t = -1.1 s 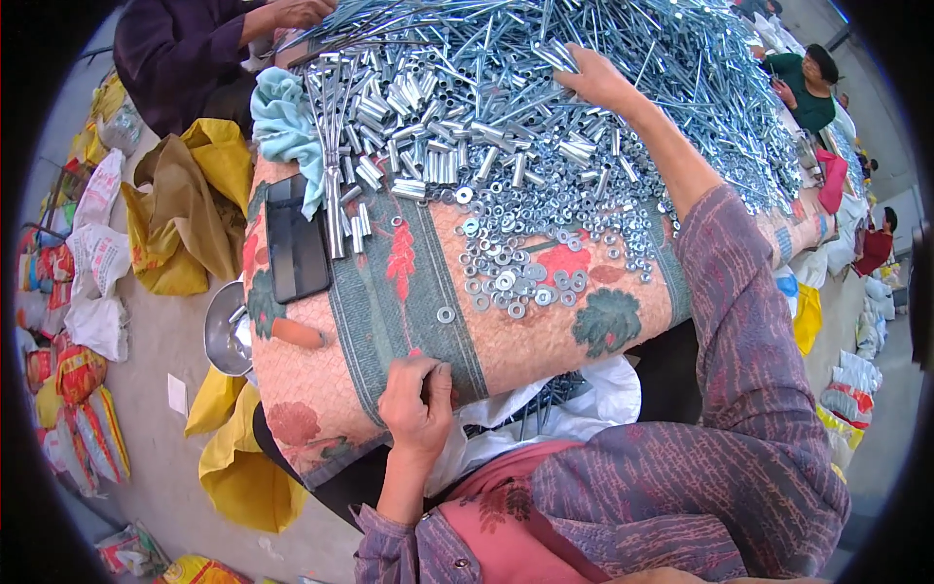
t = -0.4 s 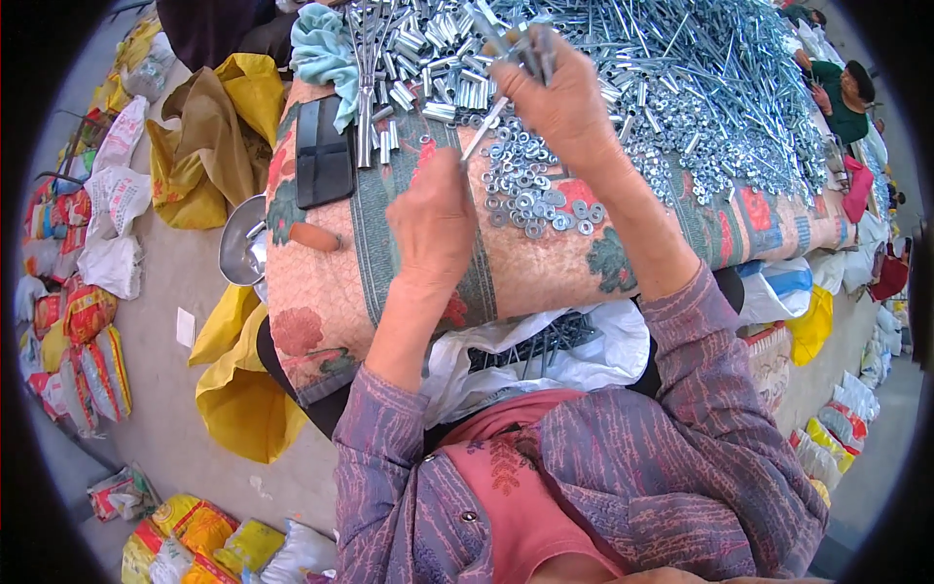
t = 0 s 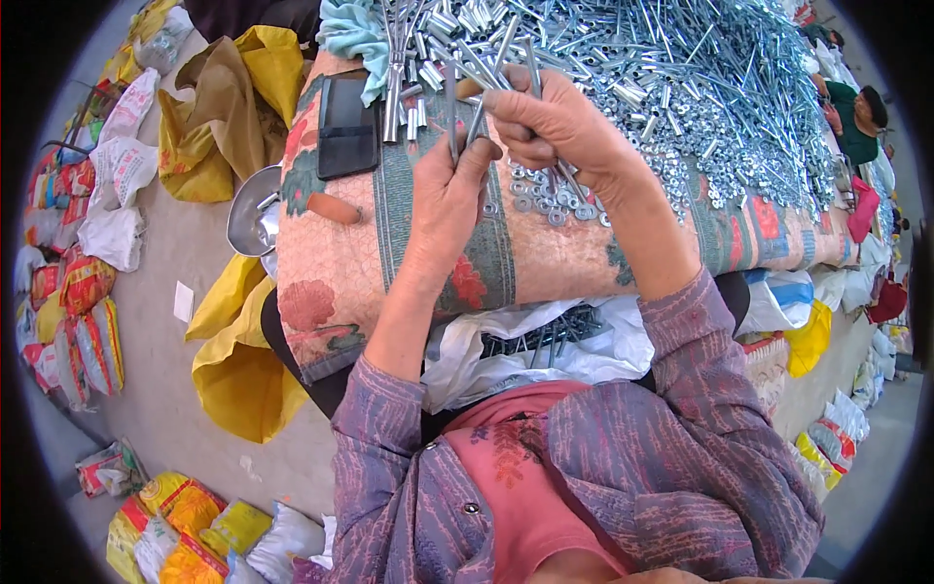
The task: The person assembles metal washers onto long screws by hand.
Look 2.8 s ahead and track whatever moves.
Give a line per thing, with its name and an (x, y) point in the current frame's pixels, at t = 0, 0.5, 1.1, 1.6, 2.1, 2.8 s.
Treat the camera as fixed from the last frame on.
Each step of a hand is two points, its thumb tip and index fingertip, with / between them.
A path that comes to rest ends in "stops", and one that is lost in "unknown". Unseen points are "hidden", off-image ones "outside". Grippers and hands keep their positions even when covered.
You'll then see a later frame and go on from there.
bunch of long metal screws: (508, 96) (468, 107) (510, 125) (540, 174) (532, 193) (536, 191)
short metal sleeve: (412, 124) (412, 124) (438, 142) (463, 159) (423, 171) (464, 186)
left hand: (486, 145)/(493, 152) (461, 203)/(442, 168) (427, 138)/(420, 124) (456, 167)/(463, 161) (431, 168)/(433, 148) (468, 177)/(454, 176)
right hand: (489, 99)/(477, 110) (442, 120)/(445, 121) (496, 127)/(487, 124) (525, 198)/(520, 181) (521, 226)/(515, 209) (527, 222)/(525, 216)

